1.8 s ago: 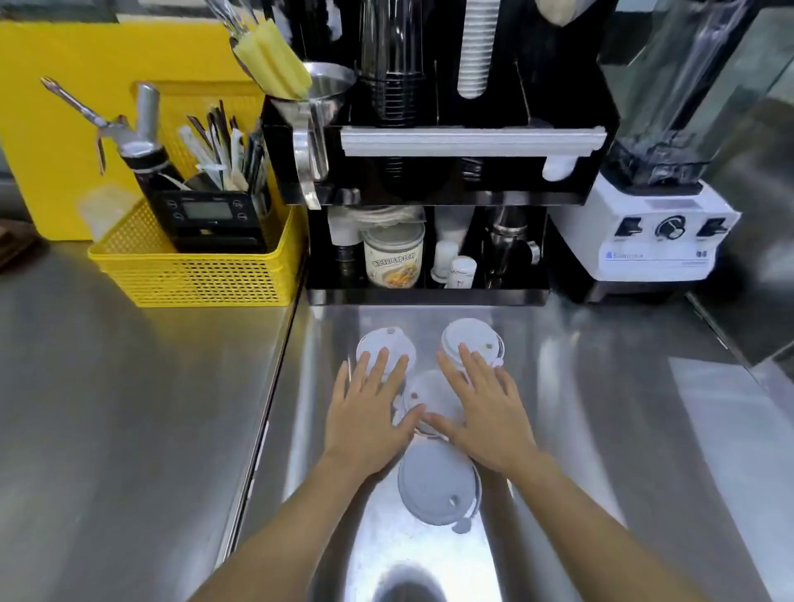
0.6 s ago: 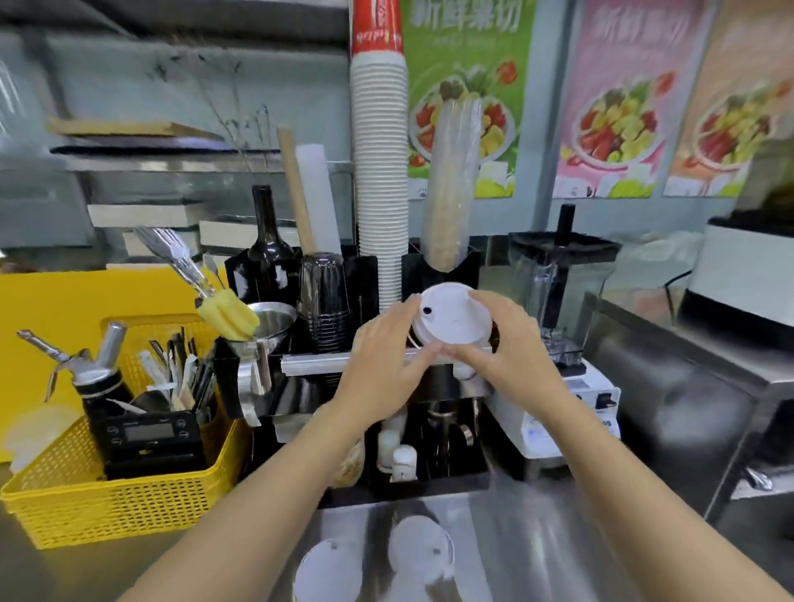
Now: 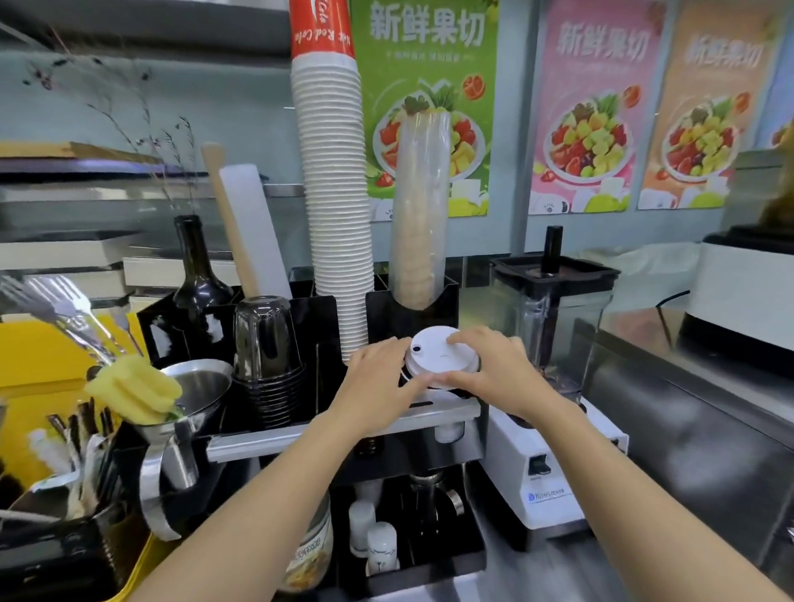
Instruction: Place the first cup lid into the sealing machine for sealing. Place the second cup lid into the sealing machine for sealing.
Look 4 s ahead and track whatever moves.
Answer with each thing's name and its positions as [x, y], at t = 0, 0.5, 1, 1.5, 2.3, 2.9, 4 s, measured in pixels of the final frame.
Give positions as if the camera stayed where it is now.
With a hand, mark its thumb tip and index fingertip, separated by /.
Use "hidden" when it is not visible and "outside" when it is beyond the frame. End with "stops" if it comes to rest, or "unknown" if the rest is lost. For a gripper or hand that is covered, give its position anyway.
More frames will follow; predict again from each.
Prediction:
white plastic cup lid: [442, 354] [439, 385] [437, 394] [445, 416] [445, 416] [445, 416] hidden
white plastic cup lid: outside outside outside outside outside [420, 569] [440, 393]
left hand: [437, 365]/[424, 345] [428, 388]/[428, 386] [428, 379]/[435, 377] [380, 504]/[365, 446] outside outside/[399, 553] [423, 390]/[445, 396]
right hand: [430, 371]/[443, 336] [434, 397]/[441, 378] [435, 390]/[434, 374] [435, 512]/[445, 441] outside outside/[416, 534] [436, 394]/[445, 398]

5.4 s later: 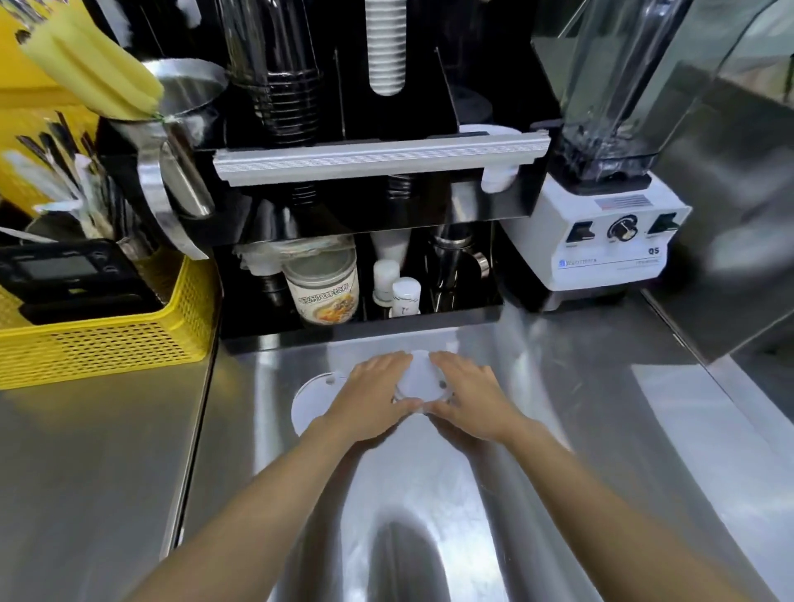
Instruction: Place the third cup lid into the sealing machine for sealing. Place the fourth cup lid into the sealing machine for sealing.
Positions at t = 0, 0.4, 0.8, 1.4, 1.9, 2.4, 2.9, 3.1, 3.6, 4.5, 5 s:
white plastic cup lid: [423, 377] [424, 351] [497, 146] [489, 87] [488, 137] [495, 126] [495, 126] [495, 126] [495, 126] hidden hidden
white plastic cup lid: [319, 402] [319, 402] [319, 402] [319, 402] [319, 402] [319, 402] [330, 404] [328, 407] [367, 303] [493, 123] [490, 124]
left hand: [424, 395]/[411, 348] [428, 375]/[414, 331] [513, 179]/[491, 113] [503, 83]/[489, 54] [484, 119]/[482, 137] [417, 183]/[408, 137] [328, 406]/[309, 356] [340, 436]/[314, 382] [365, 331]/[353, 280] [488, 108]/[490, 102] [499, 114]/[472, 122]
right hand: [417, 399]/[430, 345] [424, 375]/[428, 325] [505, 181]/[505, 126] [493, 88]/[491, 69] [493, 124]/[486, 133] [453, 171]/[468, 103] [333, 416]/[330, 354] [326, 437]/[327, 373] [367, 330]/[364, 273] [485, 108]/[484, 102] [494, 118]/[528, 144]

